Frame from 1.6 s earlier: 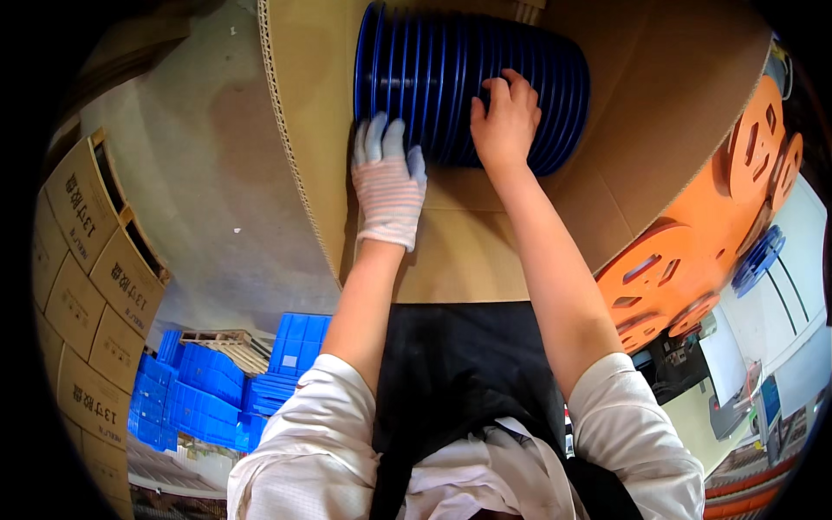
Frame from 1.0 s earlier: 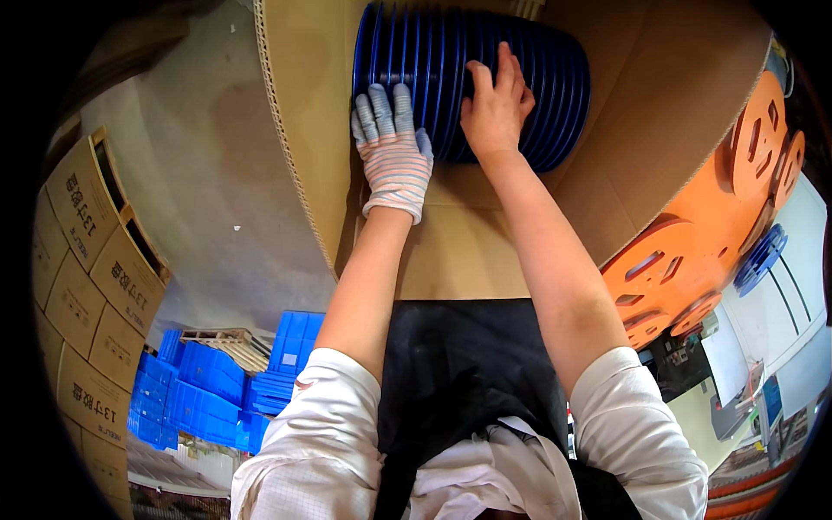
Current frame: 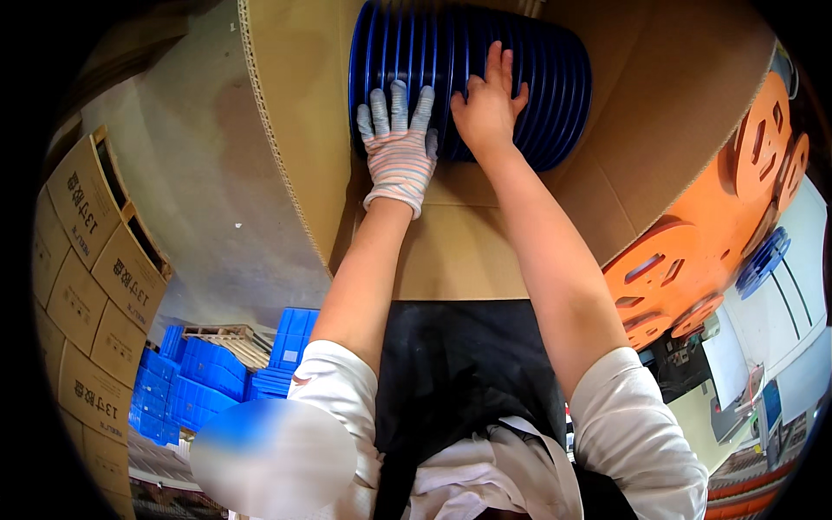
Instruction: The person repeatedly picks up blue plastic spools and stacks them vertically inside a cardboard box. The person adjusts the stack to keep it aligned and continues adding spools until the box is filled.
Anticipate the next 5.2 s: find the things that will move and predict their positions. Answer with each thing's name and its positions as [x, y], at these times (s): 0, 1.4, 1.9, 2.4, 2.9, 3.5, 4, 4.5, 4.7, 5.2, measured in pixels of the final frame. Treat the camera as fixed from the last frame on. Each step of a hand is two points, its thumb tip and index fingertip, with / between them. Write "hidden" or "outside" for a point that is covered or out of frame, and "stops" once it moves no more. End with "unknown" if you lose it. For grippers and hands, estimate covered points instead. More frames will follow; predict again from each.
row of blue plastic spools: [468, 83] [441, 77] [438, 80] [452, 89] [469, 81] [466, 87] [464, 86] [469, 87] [477, 86] [481, 89]
small bunch of blue plastic spools: hidden [705, 120] [684, 184] [563, 120] [567, 71] [553, 91] [559, 95] [563, 102] [574, 104] hidden
left hand: [430, 132]/[422, 91] [535, 138]/[542, 103] [526, 139]/[539, 107] [519, 156]/[530, 117] [317, 156]/[275, 118] [312, 167]/[271, 129] [315, 168]/[278, 131] [313, 170]/[273, 131] [314, 163]/[273, 123] [326, 163]/[304, 122]
right hand: [458, 96]/[469, 93] [801, 283]/[816, 249] [794, 307]/[813, 262] [646, 264]/[633, 249] [540, 73]/[577, 42] [524, 111]/[555, 74] [540, 123]/[553, 108] [485, 126]/[503, 80] [435, 104]/[442, 54] [485, 132]/[503, 86]

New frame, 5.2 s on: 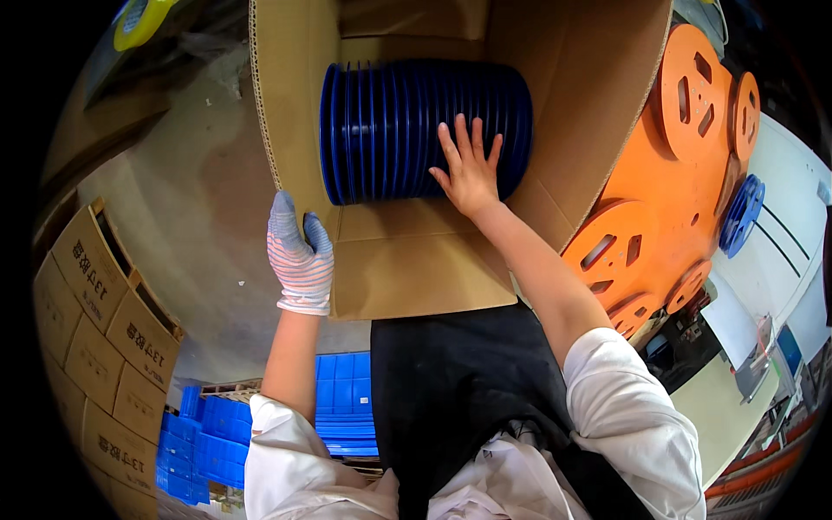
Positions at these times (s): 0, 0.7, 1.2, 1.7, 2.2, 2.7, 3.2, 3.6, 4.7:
left hand: [304, 218]/[281, 190] [275, 221]/[237, 197] [286, 219]/[250, 194] [289, 218]/[253, 192] [294, 217]/[258, 188] [292, 218]/[259, 191] [289, 218]/[251, 191] [285, 214]/[246, 188] [291, 217]/[259, 189]
right hand: [435, 166]/[441, 123] [446, 151]/[479, 112] [429, 160]/[448, 117] [404, 194]/[403, 149] [391, 172]/[404, 135] [376, 175]/[386, 147] [422, 200]/[442, 164] [439, 163]/[465, 129] [405, 149]/[413, 135]

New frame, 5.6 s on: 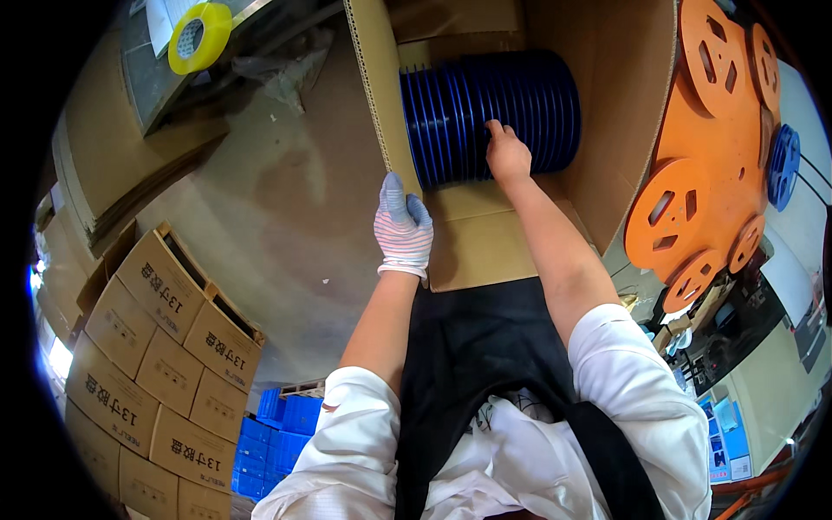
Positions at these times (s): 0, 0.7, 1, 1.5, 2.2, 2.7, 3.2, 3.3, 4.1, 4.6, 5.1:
right hand: [491, 140]/[489, 126] [485, 131]/[491, 133] [484, 134]/[491, 136] [463, 145]/[477, 117] [474, 190]/[484, 167] [504, 187]/[510, 166] [470, 147]/[472, 114] [459, 137]/[462, 103] [465, 126]/[471, 115] [487, 242]/[483, 208] [497, 224]/[497, 195]

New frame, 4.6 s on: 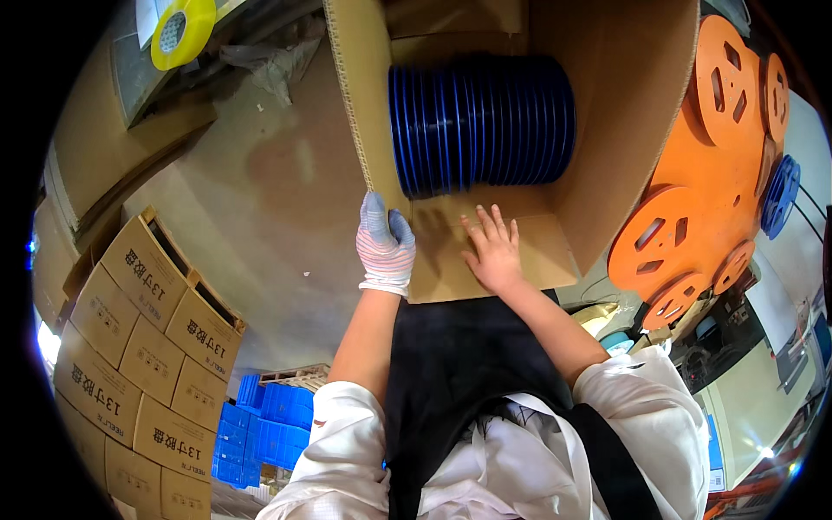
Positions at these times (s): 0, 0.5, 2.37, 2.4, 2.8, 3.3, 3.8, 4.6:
right hand: [468, 253]/[467, 218] [481, 234]/[483, 205] [485, 155]/[486, 138] [481, 146]/[484, 128] [445, 118]/[450, 98] [467, 127]/[465, 114] [468, 178]/[471, 166] [452, 119]/[463, 100]

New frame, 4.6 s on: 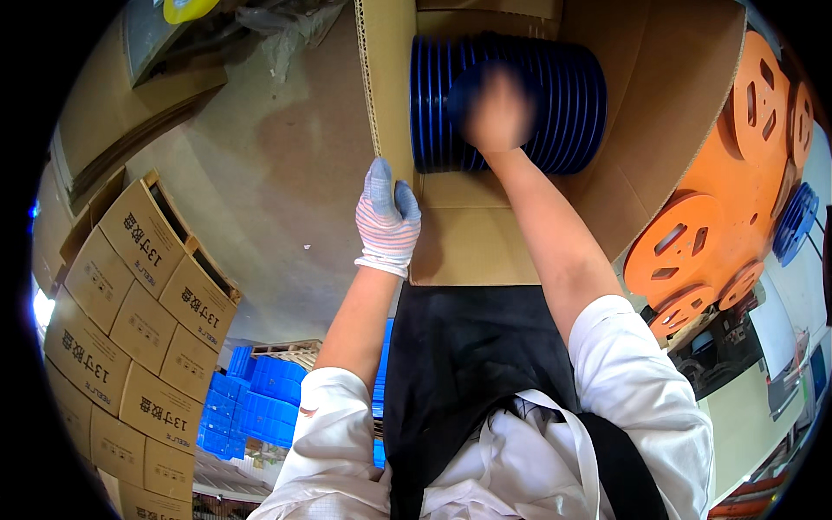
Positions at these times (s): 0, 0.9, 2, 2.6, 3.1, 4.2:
row of blue plastic spools: [507, 105] [483, 114] [501, 108] [506, 107] [502, 105] [534, 116]
blue plastic spool: hidden [593, 180] [608, 243] [605, 243] [602, 239] [562, 135]
left hand: [395, 189]/[377, 159] [395, 183]/[376, 150] [453, 176]/[436, 155] [454, 125]/[428, 98] [446, 123]/[398, 89] [477, 147]/[443, 124]
right hand: [469, 98]/[482, 79] [662, 284]/[660, 263] [667, 309]/[655, 287] [652, 313]/[643, 293] [650, 309]/[643, 289] [621, 237]/[600, 201]

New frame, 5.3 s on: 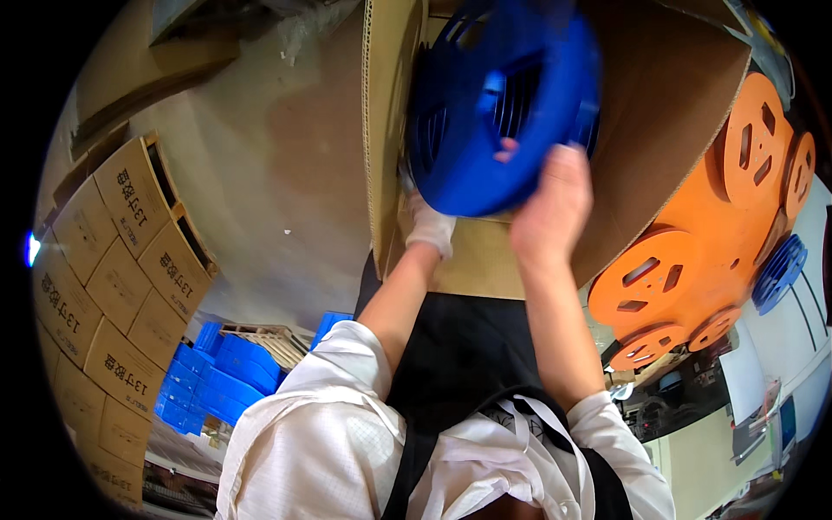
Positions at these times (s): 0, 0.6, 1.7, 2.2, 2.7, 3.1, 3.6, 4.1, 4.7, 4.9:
blue plastic spool: [501, 104] [418, 102] [418, 102] [418, 102] [411, 99] [419, 97] [418, 94] [410, 85] [414, 96] [415, 98]
left hand: [455, 188]/[436, 160] [480, 230]/[475, 205] [472, 148]/[479, 110] [471, 130]/[474, 107] [462, 155]/[471, 134] [458, 172]/[449, 136] [458, 146]/[452, 106] [427, 127]/[446, 90] [453, 163]/[452, 127] [458, 178]/[456, 139]
right hand: [567, 146]/[544, 124] [457, 220]/[481, 178] [649, 189]/[691, 178] stops

